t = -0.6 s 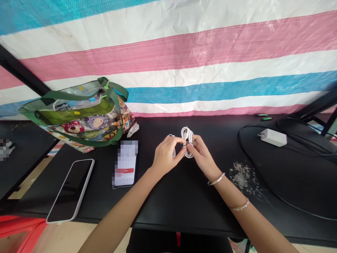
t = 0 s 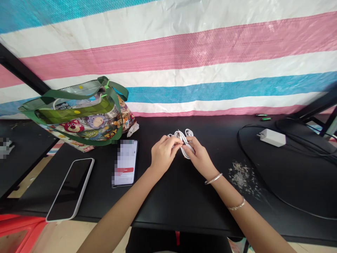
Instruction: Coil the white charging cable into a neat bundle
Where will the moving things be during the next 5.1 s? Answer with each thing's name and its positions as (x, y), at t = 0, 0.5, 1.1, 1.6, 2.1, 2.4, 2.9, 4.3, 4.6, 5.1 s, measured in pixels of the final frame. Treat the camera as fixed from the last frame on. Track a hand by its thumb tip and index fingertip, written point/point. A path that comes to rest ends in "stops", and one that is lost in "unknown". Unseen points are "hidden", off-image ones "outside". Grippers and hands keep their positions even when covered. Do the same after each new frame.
white charging cable: (183, 144) (179, 148) (190, 141) (185, 143) (186, 143) (194, 144) (196, 146) (188, 143) (190, 140) (201, 138)
left hand: (180, 141)/(180, 144) (166, 132)/(168, 135) (179, 147)/(182, 147) (178, 142)/(181, 140) (181, 141)/(180, 147) (181, 142)/(183, 145) (192, 157)/(188, 130) (179, 133)/(174, 139) (172, 131)/(170, 137) (167, 132)/(165, 138)
right hand: (181, 146)/(181, 142) (177, 153)/(179, 148) (189, 138)/(192, 137) (186, 142)/(185, 144) (191, 136)/(187, 142) (202, 132)/(193, 138) (198, 136)/(191, 139) (194, 138)/(194, 137) (202, 135)/(205, 136) (227, 126)/(226, 136)

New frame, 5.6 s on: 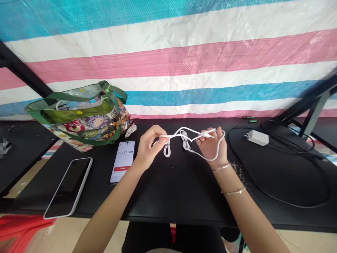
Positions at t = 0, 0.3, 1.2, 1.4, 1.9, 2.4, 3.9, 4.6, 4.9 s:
white charging cable: (193, 139) (193, 141) (188, 155) (185, 159) (187, 157) (187, 157) (174, 148) stops
left hand: (166, 137)/(165, 143) (171, 142)/(172, 146) (164, 146)/(171, 156) (178, 152)/(182, 146) (183, 150)/(183, 158) (167, 137)/(169, 141) (170, 142)/(174, 135) (171, 142)/(175, 139) (168, 140)/(176, 139)
right hand: (215, 121)/(209, 131) (212, 122)/(212, 135) (197, 118)/(200, 131) (190, 117)/(189, 131) (193, 121)/(191, 135) (196, 122)/(194, 135) (179, 139)/(183, 141) (166, 158)/(167, 132) (170, 152)/(167, 144)

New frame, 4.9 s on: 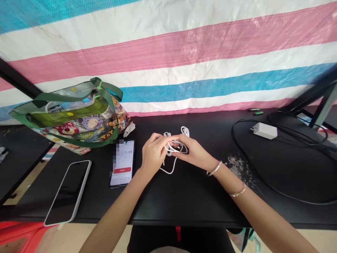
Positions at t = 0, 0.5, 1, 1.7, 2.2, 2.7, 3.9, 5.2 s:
white charging cable: (175, 149) (174, 147) (190, 137) (200, 128) (183, 138) (174, 146) (183, 139) (198, 130)
left hand: (168, 139)/(177, 138) (168, 139)/(173, 135) (183, 162)/(181, 151) (181, 156)/(180, 158) (170, 141)/(176, 140) (164, 137)/(172, 129) (164, 139)/(172, 140) (177, 148)/(186, 152)
right hand: (171, 152)/(167, 143) (173, 150)/(170, 141) (187, 133)/(184, 124) (195, 124)/(193, 116) (181, 138)/(175, 130) (176, 142)/(167, 153) (192, 134)/(171, 142) (206, 117)/(190, 122)

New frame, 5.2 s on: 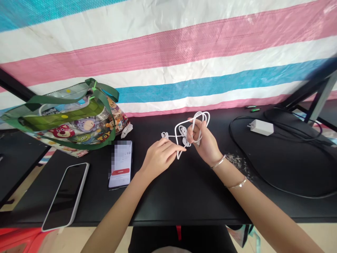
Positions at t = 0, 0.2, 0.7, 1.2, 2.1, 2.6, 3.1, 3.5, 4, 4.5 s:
white charging cable: (195, 129) (191, 132) (190, 141) (179, 145) (180, 145) (185, 145) (191, 139) (183, 135) (184, 132) (187, 134)
left hand: (175, 148)/(184, 151) (176, 147)/(181, 147) (175, 145)/(179, 147) (173, 144)/(172, 138) (172, 147)/(174, 152) (184, 144)/(201, 149) (204, 140)/(220, 122) (178, 123)/(181, 114) (162, 123)/(168, 121) (171, 131)/(176, 126)
right hand: (202, 116)/(187, 121) (196, 122)/(182, 125) (193, 123)/(180, 126) (180, 135)/(169, 137) (182, 131)/(171, 136) (175, 138)/(170, 148) (170, 138)/(174, 151) (180, 133)/(172, 142) (182, 134)/(176, 138) (184, 132)/(178, 134)

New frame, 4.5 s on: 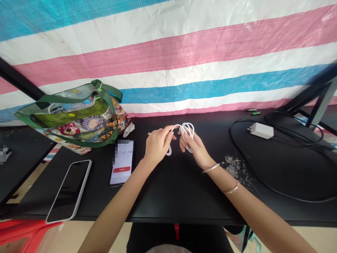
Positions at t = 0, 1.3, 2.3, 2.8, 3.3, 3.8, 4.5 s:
white charging cable: (186, 134) (210, 129) (197, 138) (187, 137) (183, 141) (182, 142) (180, 141)
left hand: (171, 131)/(177, 127) (173, 139)/(176, 141) (199, 165)/(207, 174) (199, 161)/(199, 166) (190, 151)/(185, 156) (181, 142)/(177, 147) (170, 136)/(176, 134)
right hand: (183, 132)/(178, 135) (209, 117)/(205, 126) (190, 125)/(190, 134) (179, 132)/(182, 142) (177, 141)/(179, 145) (184, 137)/(177, 146) (172, 144)/(174, 148)

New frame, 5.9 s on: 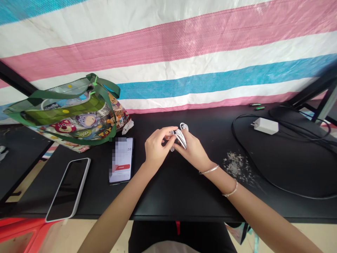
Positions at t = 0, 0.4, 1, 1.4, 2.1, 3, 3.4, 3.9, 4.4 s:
white charging cable: (180, 138) (178, 140) (178, 141) (174, 144) (172, 142) (171, 141) stops
left hand: (171, 134)/(177, 130) (169, 135)/(177, 133) (169, 132)/(175, 133) (169, 130)/(172, 132) (165, 130)/(170, 131) (164, 130)/(168, 131) (165, 129)/(168, 130) (163, 129)/(167, 128) (157, 127)/(160, 127)
right hand: (170, 143)/(174, 138) (170, 145)/(172, 139) (164, 149)/(170, 139) (179, 136)/(172, 147) (170, 140)/(169, 143) (170, 142)/(166, 142) (173, 139)/(164, 137) (176, 136)/(166, 134) (172, 139)/(176, 138)

